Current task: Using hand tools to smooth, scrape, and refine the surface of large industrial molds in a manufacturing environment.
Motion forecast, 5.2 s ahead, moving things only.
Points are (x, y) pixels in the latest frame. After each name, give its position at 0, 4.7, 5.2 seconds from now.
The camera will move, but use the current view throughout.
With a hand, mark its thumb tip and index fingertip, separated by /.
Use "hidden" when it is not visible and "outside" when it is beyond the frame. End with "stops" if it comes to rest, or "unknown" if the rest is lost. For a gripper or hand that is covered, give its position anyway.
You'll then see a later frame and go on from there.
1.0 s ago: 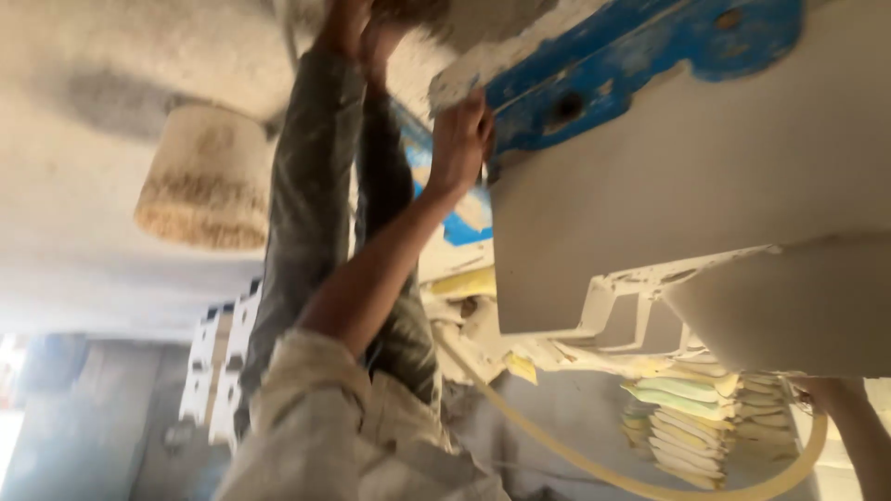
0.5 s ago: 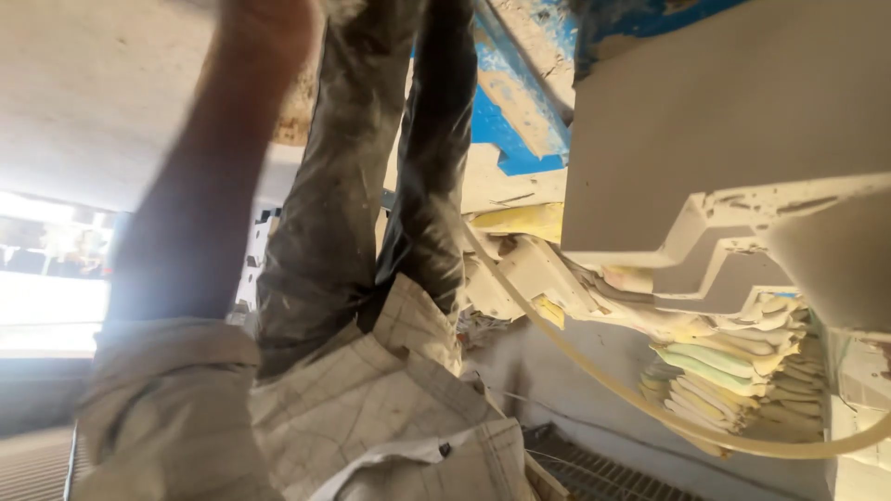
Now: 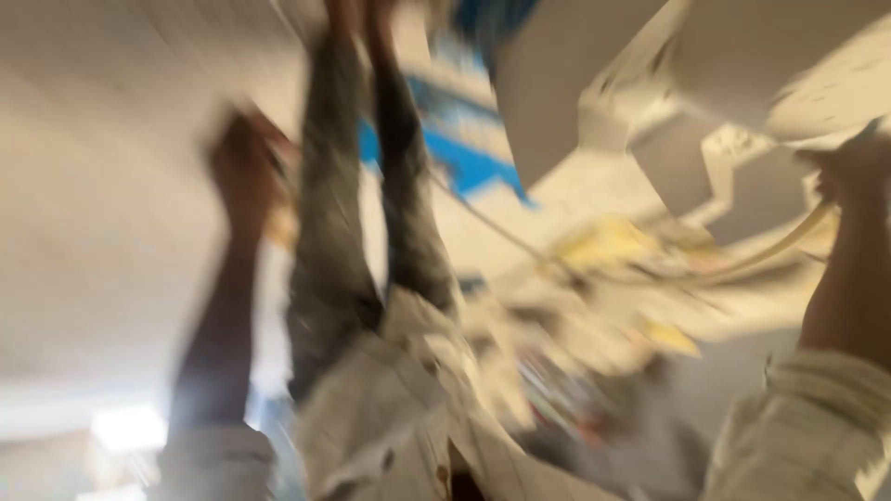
metal T-handle wrench: (278, 167) (462, 250) (499, 218)
teal air blow gun with hose: (863, 139) (681, 321) (785, 283)
left hand: (266, 141)/(292, 155) (465, 257)/(464, 256) (501, 224)/(496, 230)
right hand: (778, 171)/(805, 188) (677, 312)/(683, 315) unknown

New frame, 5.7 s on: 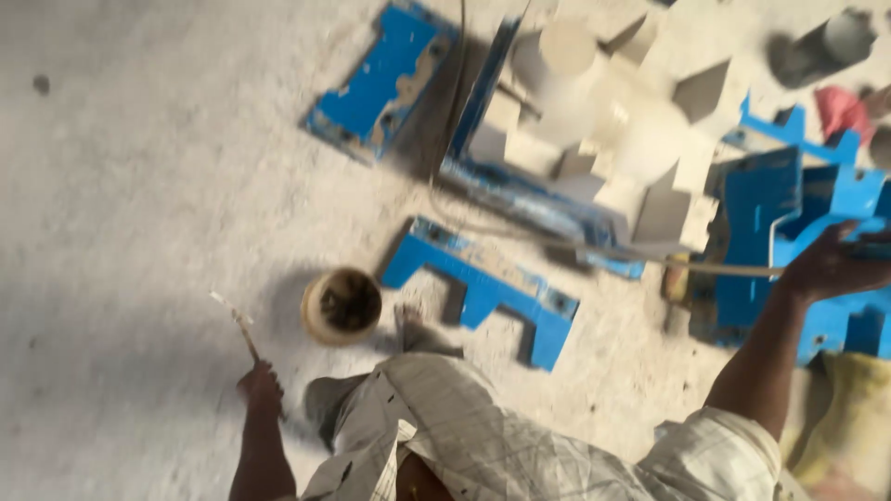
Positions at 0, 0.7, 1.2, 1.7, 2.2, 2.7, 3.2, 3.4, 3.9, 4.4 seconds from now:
metal T-handle wrench: (249, 344) (299, 265) (334, 65) (315, 135) (402, 97) (418, 127) (418, 136) (416, 136) (429, 160) (451, 173)
teal air blow gun with hose: (866, 248) hidden hidden hidden (672, 89) (647, 119) (642, 123) (643, 122) (649, 120) (665, 105)
left hand: (265, 358)/(271, 364) (301, 280)/(295, 299) (343, 92)/(343, 102) (323, 162)/(324, 169) (397, 124)/(394, 129) (420, 137)/(414, 144) (419, 144)/(413, 151) (418, 144)/(410, 151) (425, 167)/(428, 173) (448, 175)/(449, 187)

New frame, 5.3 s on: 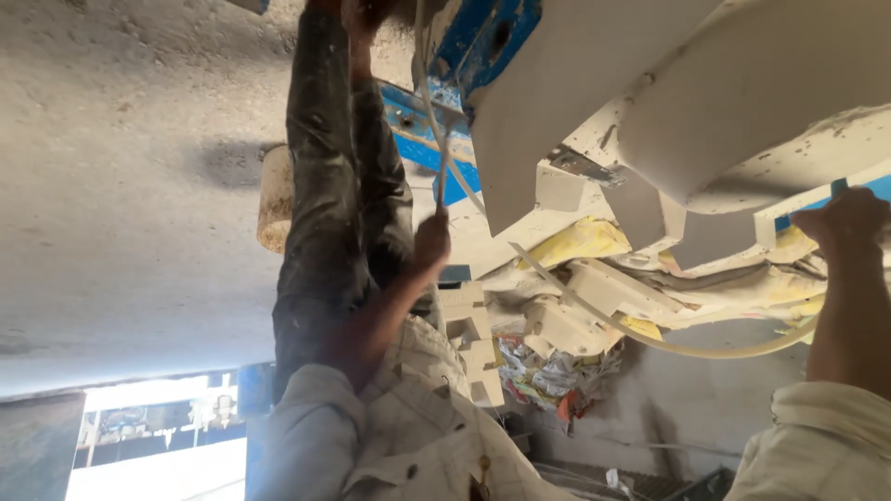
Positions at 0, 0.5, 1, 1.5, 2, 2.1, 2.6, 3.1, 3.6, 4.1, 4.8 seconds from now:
metal T-handle wrench: (443, 178) (446, 177) (459, 176) (462, 178) (423, 132) (460, 211) (459, 191) (460, 190) (453, 171) (311, 77) (393, 61)
teal air blow gun with hose: (840, 189) (843, 188) (859, 186) (847, 201) (850, 192) (838, 223) (846, 203) (865, 200) (849, 179) (852, 206) (821, 202)
left hand: (431, 203)/(433, 212) (440, 200)/(442, 210) (451, 207)/(447, 213) (456, 208)/(459, 222) (450, 197)/(443, 200) (468, 224)/(464, 230) (459, 209)/(459, 218) (460, 217)/(462, 232) (449, 213)/(451, 216) (345, 115)/(363, 141) (387, 118)/(410, 158)
right hand: (792, 220)/(836, 223) (796, 224)/(844, 224) (806, 219)/(846, 224) (805, 232)/(845, 234) (806, 227)/(841, 234) (813, 224)/(846, 233) (812, 220)/(852, 223) (812, 230)/(859, 227) (801, 215)/(836, 223) (808, 235)/(853, 233) (788, 236)/(816, 228)

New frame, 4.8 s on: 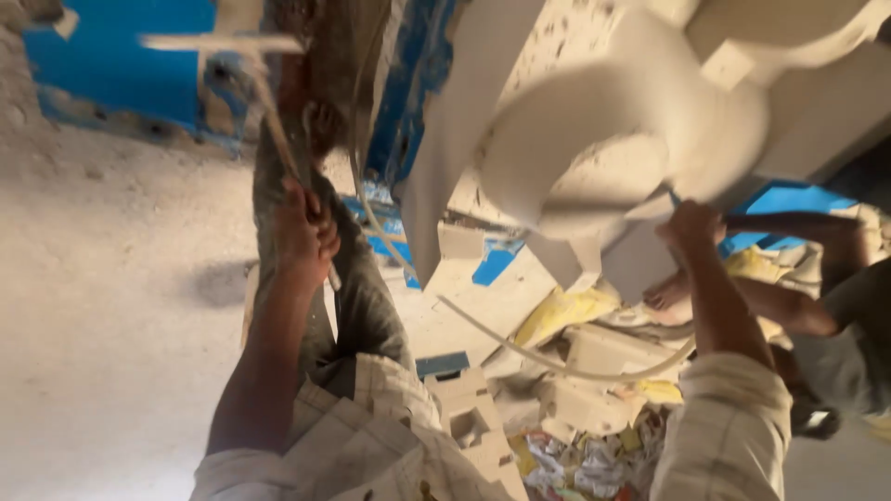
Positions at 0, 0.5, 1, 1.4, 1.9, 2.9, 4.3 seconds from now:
metal T-handle wrench: (278, 139) outside outside outside outside outside (187, 213)
teal air blow gun with hose: (675, 200) (676, 231) (671, 222) (672, 233) (674, 228) (665, 229) (638, 189)
left hand: (282, 183)/(308, 213) outside/(518, 3) outside/(494, 1) outside/(478, 25) outside/(478, 4) (360, 61)/(364, 59) (452, 241)/(444, 226)
right hand: (661, 232)/(680, 222) (662, 256)/(679, 247) (658, 247)/(670, 244) (660, 255)/(675, 250) (661, 255)/(673, 252) (658, 261)/(673, 254) (626, 222)/(650, 214)

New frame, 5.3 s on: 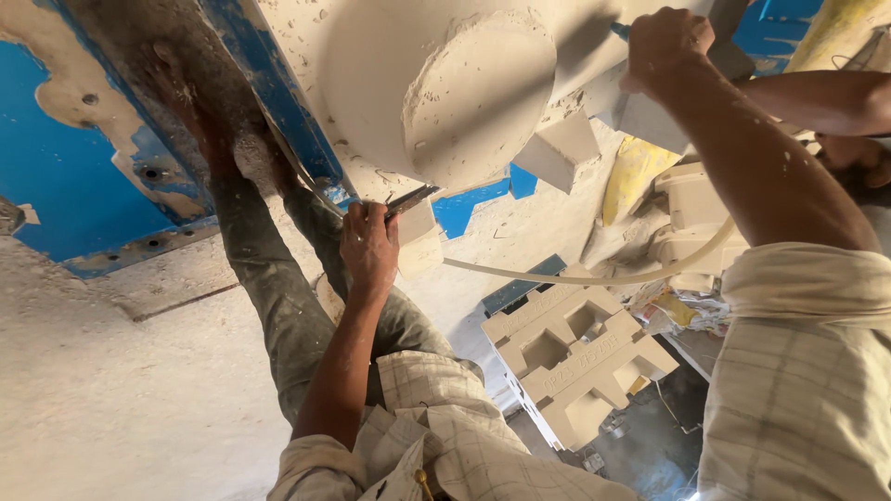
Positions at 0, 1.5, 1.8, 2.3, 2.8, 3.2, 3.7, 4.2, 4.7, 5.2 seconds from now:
teal air blow gun with hose: (622, 31) (632, 44) (633, 44) (633, 45) (634, 47) (635, 49) (637, 46) (633, 43) (638, 31) (632, 14)
left hand: (399, 218)/(385, 210) (400, 217)/(384, 213) (402, 217)/(386, 214) (403, 218)/(387, 214) (404, 219)/(388, 216) (404, 219)/(388, 216) (404, 219)/(389, 217) (403, 220)/(387, 219) (402, 221)/(386, 222) (381, 207)/(363, 209)
right hand: (639, 81)/(650, 55) (653, 90)/(665, 65) (652, 93)/(665, 65) (652, 94)/(665, 69) (653, 95)/(668, 70) (653, 96)/(667, 69) (655, 95)/(669, 67) (654, 94)/(666, 69) (661, 88)/(683, 47) (737, 79)/(715, 44)

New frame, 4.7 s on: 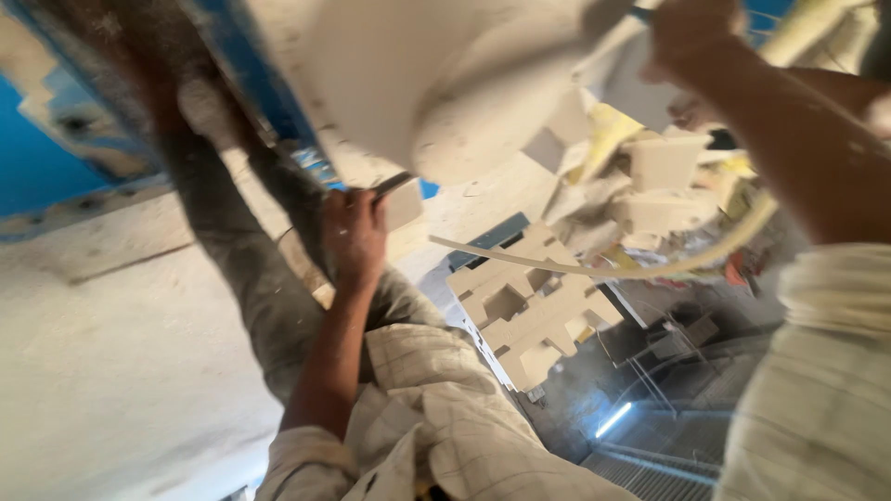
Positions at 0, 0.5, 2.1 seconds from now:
teal air blow gun with hose: (643, 15) outside (650, 19)
left hand: (389, 197)/(373, 196) (367, 180)/(348, 182) (384, 197)/(365, 193)
right hand: (658, 79)/(684, 39) (738, 81)/(723, 42) (662, 76)/(673, 51)

